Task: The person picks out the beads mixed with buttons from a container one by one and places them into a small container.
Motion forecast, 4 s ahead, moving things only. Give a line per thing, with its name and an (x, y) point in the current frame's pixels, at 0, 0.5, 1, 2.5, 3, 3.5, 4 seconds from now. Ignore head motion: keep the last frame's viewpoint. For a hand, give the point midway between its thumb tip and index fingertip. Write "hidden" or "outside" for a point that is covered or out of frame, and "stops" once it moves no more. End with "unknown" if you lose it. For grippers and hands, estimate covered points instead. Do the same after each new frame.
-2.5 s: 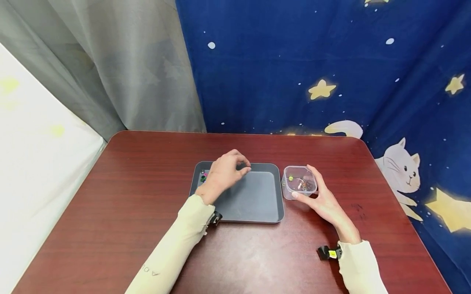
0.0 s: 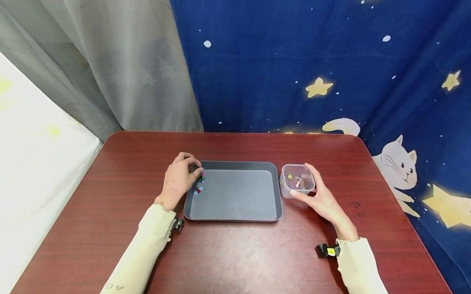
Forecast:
small pale blue bead: (202, 170) (214, 161) (227, 161) (275, 168) (283, 173) (286, 177) hidden
left hand: (197, 168) (209, 162) (223, 161) (271, 170) (279, 175) (282, 179) (284, 181)

